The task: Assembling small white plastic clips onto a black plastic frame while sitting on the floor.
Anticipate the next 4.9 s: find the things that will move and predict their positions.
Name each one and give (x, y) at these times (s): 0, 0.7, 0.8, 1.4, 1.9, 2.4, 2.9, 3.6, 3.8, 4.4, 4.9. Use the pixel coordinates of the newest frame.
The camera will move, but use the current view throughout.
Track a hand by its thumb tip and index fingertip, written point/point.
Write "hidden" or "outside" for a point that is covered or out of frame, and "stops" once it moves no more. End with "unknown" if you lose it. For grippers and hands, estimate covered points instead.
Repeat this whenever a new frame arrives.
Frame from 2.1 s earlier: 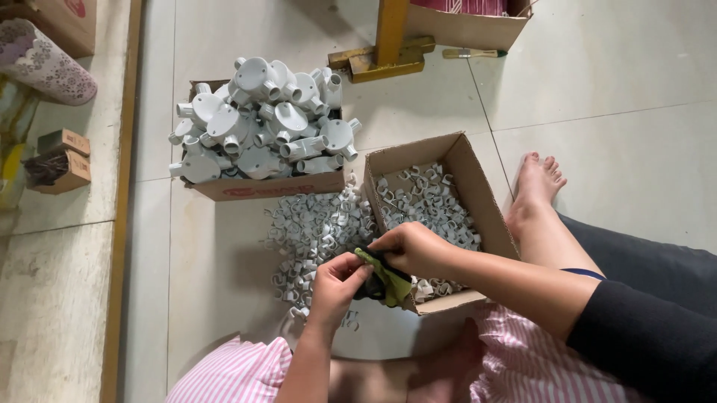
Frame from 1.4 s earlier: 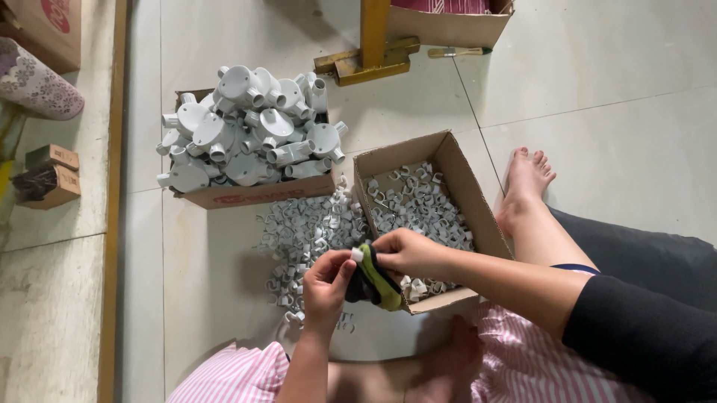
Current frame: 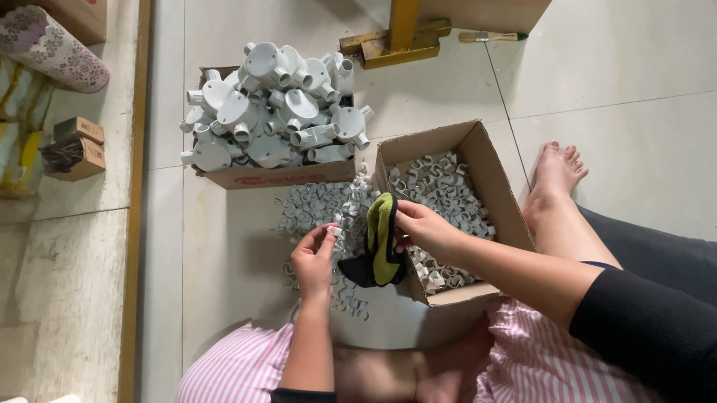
green and black cloth: (379, 244) (387, 251) (386, 253) (390, 269) (385, 262) (390, 259) (385, 233) (427, 220) (426, 212) (385, 250) (399, 260)
small white plastic clip: (335, 232) hidden hidden hidden (364, 236) (379, 225) hidden hidden hidden hidden hidden
small white plastic clip: hidden hidden hidden hidden hidden hidden hidden hidden (340, 224) (356, 232) (375, 242)
left hand: (336, 231)/(333, 222) (377, 245)/(381, 239) (382, 249)/(384, 244) (385, 259)/(379, 246) (364, 241)/(365, 238) (376, 243)/(371, 236) (342, 243)/(343, 236) (353, 236)/(349, 231) (343, 228)/(339, 226) (373, 239)/(377, 237) (372, 242)/(375, 243)
right hand: (386, 208)/(376, 215) (385, 240)/(394, 237) (389, 247)/(394, 239) (395, 255)/(396, 253) (399, 247)/(400, 256) (397, 237)/(394, 241) (402, 203)/(404, 224) (391, 228)/(382, 234) (398, 223)/(386, 230) (377, 248)/(387, 248) (393, 244)/(401, 256)

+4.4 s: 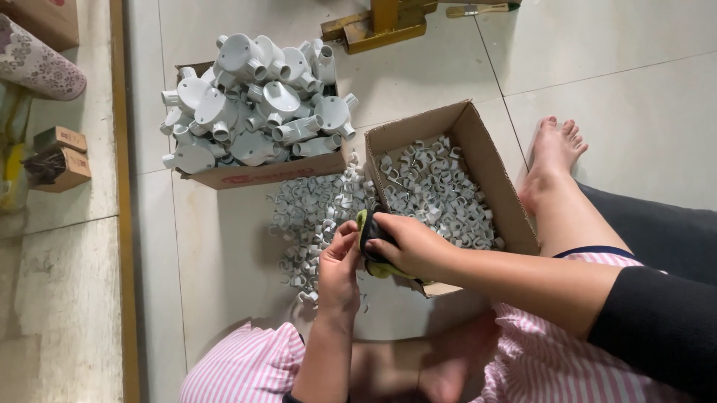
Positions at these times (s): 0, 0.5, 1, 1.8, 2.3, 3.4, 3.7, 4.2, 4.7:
green and black cloth: (378, 243) (392, 253) (402, 254) (379, 251) (409, 224) (385, 264) (389, 260) (386, 260) (395, 261)
small white plastic clip: (348, 226) (366, 237) (382, 252) (357, 244) (418, 165) hidden hidden hidden hidden
small white plastic clip: hidden hidden hidden hidden (329, 225) (354, 236) (362, 239) (367, 249) (372, 260)
left hand: (364, 233)/(369, 231) (363, 237)/(366, 237) (375, 251)/(375, 254) (348, 244)/(352, 250) (323, 230)/(322, 227) (373, 261)/(366, 246) (364, 249)/(367, 239) (375, 248)/(373, 239) (372, 255)/(374, 243)
right hand: (369, 242)/(380, 241) (385, 237)/(394, 249) (395, 236)/(391, 253) (380, 244)/(388, 256) (417, 183)/(405, 190) (376, 263)/(397, 264) (384, 247)/(391, 253) (376, 256)/(390, 254) (387, 251)/(399, 257)

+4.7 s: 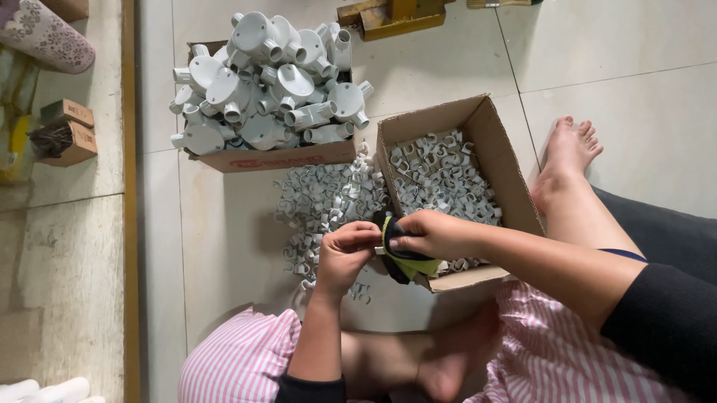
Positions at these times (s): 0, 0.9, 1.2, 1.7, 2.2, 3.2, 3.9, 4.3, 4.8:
green and black cloth: (402, 253) (422, 212) (407, 224) (394, 249) (403, 258) (406, 241) (426, 206) (421, 208) (423, 215)
small white plastic clip: hidden hidden (356, 221) hidden hidden (383, 227) (435, 166) (434, 162) hidden
left hand: (379, 246)/(383, 234) (347, 252)/(350, 245) (358, 225)/(354, 215) (392, 246)/(387, 251) (379, 235)/(388, 254) (383, 229)/(379, 228) (338, 246)/(341, 242) (346, 245)/(342, 247) (347, 226)/(350, 228)
right hand: (395, 243)/(407, 250) (410, 198)/(399, 199) (402, 215)/(389, 214) (390, 260)/(414, 248) (396, 254)/(422, 253) (394, 204)/(400, 228) (434, 162)/(427, 183) (453, 135)/(447, 157) (445, 155)/(447, 174)

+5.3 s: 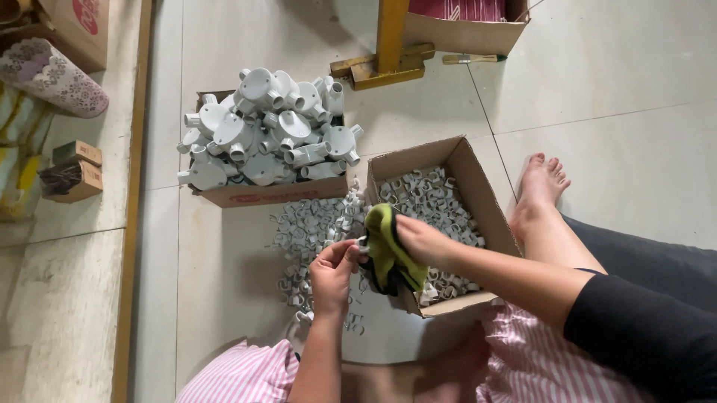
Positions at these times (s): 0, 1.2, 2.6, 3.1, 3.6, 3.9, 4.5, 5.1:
green and black cloth: (390, 253) (383, 265) (385, 267) (397, 263) (392, 268) (397, 264) (389, 269) (399, 272)
small white plastic clip: (362, 244) hidden (361, 258) (370, 258) (371, 257) (371, 260) (367, 256) (368, 253)
left hand: (358, 246)/(356, 242) (376, 265)/(384, 292) (359, 270)/(368, 277) (372, 273)/(377, 278) (374, 271)/(379, 272) (378, 274)/(379, 278) (381, 275)/(361, 255) (366, 266)/(366, 264)
right hand: (389, 237)/(375, 224) (399, 257)/(371, 247) (385, 273)/(393, 268) (389, 265)/(389, 249) (384, 264)/(393, 256) (387, 255)/(392, 248) (382, 272)/(391, 261) (382, 270)/(395, 249)

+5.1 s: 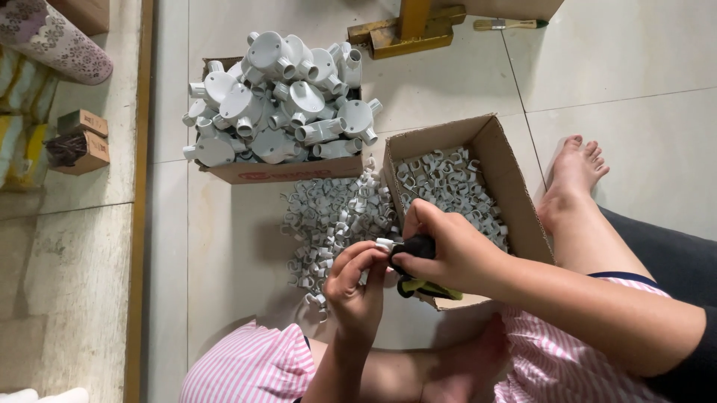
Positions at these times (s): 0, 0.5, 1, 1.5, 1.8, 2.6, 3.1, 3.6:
green and black cloth: (418, 265) (421, 261) (425, 255) (427, 255) (427, 279) (446, 250) (479, 307) (416, 310)
small white plastic clip: (385, 244) (398, 250) (408, 259) (412, 264) hidden hidden hidden hidden
left hand: (382, 257)/(383, 256) (392, 262)/(393, 256) (403, 268)/(405, 265) (399, 267)/(405, 267) (397, 256)/(397, 255) (364, 269)/(368, 268) (366, 246)/(356, 244) (358, 238)/(359, 241)
right hand: (400, 262)/(414, 240) (413, 257)/(410, 245) (416, 248)/(418, 238) (409, 246)/(413, 238) (397, 255)/(399, 249) (442, 192)/(432, 194) (467, 234)/(441, 225) (400, 270)/(405, 285)

